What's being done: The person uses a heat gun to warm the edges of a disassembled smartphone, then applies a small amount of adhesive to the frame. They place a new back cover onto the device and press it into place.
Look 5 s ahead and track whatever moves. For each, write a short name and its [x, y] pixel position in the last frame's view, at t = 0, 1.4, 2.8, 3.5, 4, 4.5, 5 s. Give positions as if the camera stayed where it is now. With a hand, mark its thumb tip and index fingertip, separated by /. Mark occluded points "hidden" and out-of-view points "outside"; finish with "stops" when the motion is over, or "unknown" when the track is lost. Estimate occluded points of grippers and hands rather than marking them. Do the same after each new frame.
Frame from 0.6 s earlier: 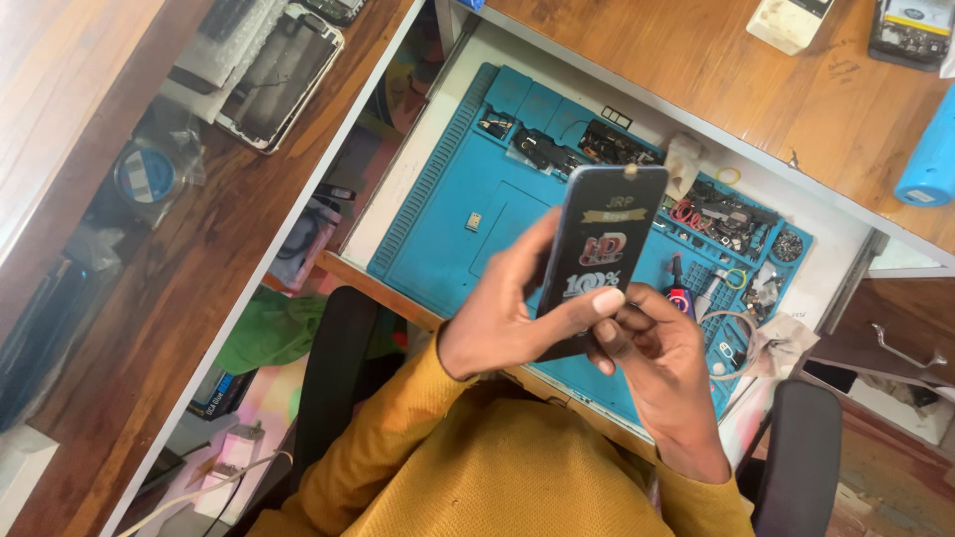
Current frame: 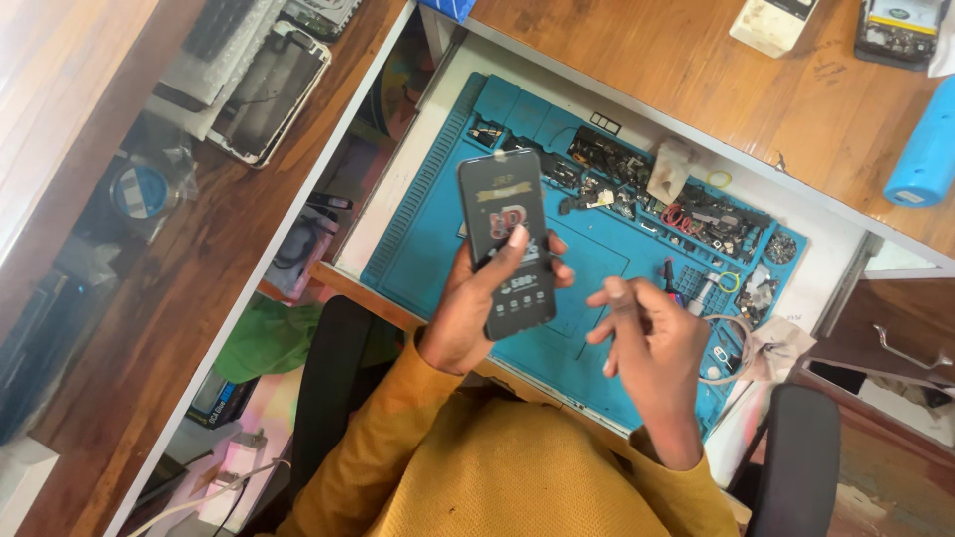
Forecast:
smartphone with printed screen film: [507, 242] [586, 287] [446, 246] [439, 237] [431, 212] [436, 211] [471, 210]
small SIM card tray: [463, 229] [463, 229] hidden [551, 246] [519, 290] [520, 311] [546, 316]
left hand: [519, 230]/[543, 214] [618, 331]/[613, 234] [388, 203]/[445, 188] [393, 198]/[445, 201] [407, 190]/[436, 165] [440, 198]/[437, 159] [477, 198]/[486, 154]
right hand: [614, 287]/[597, 306] [628, 253]/[637, 240] [471, 253]/[469, 216] [575, 251]/[569, 234] [548, 298]/[537, 285] [548, 309]/[532, 301] [553, 321]/[548, 311]

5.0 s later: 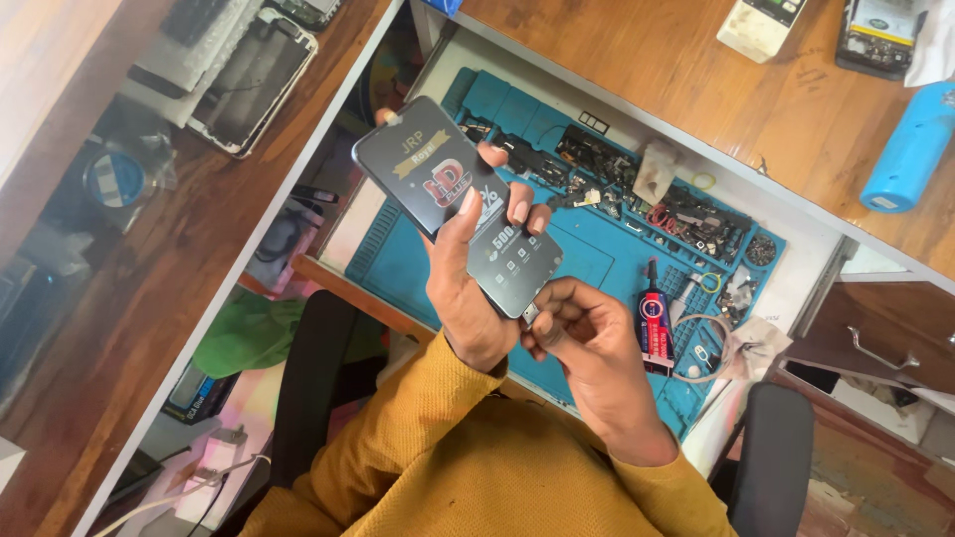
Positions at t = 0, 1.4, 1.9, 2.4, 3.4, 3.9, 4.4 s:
smartphone with printed screen film: [458, 206] [484, 228] [504, 232] [525, 266] [550, 273] [553, 325] [538, 354]
red rubber band: hidden hidden hidden [659, 219] [607, 269] [619, 344] [624, 379]
left hand: [465, 194]/[474, 150] [490, 218]/[487, 176] [517, 223]/[485, 159] [457, 221]/[565, 216] [515, 227]/[569, 195] [534, 304]/[591, 304] [539, 375]/[601, 321]
right hand: [538, 319]/[534, 309] [543, 309]/[555, 309] [660, 231]/[673, 219] [667, 231]/[676, 228] [610, 279]/[609, 278] [630, 336]/[608, 310] [785, 392]/[756, 378]

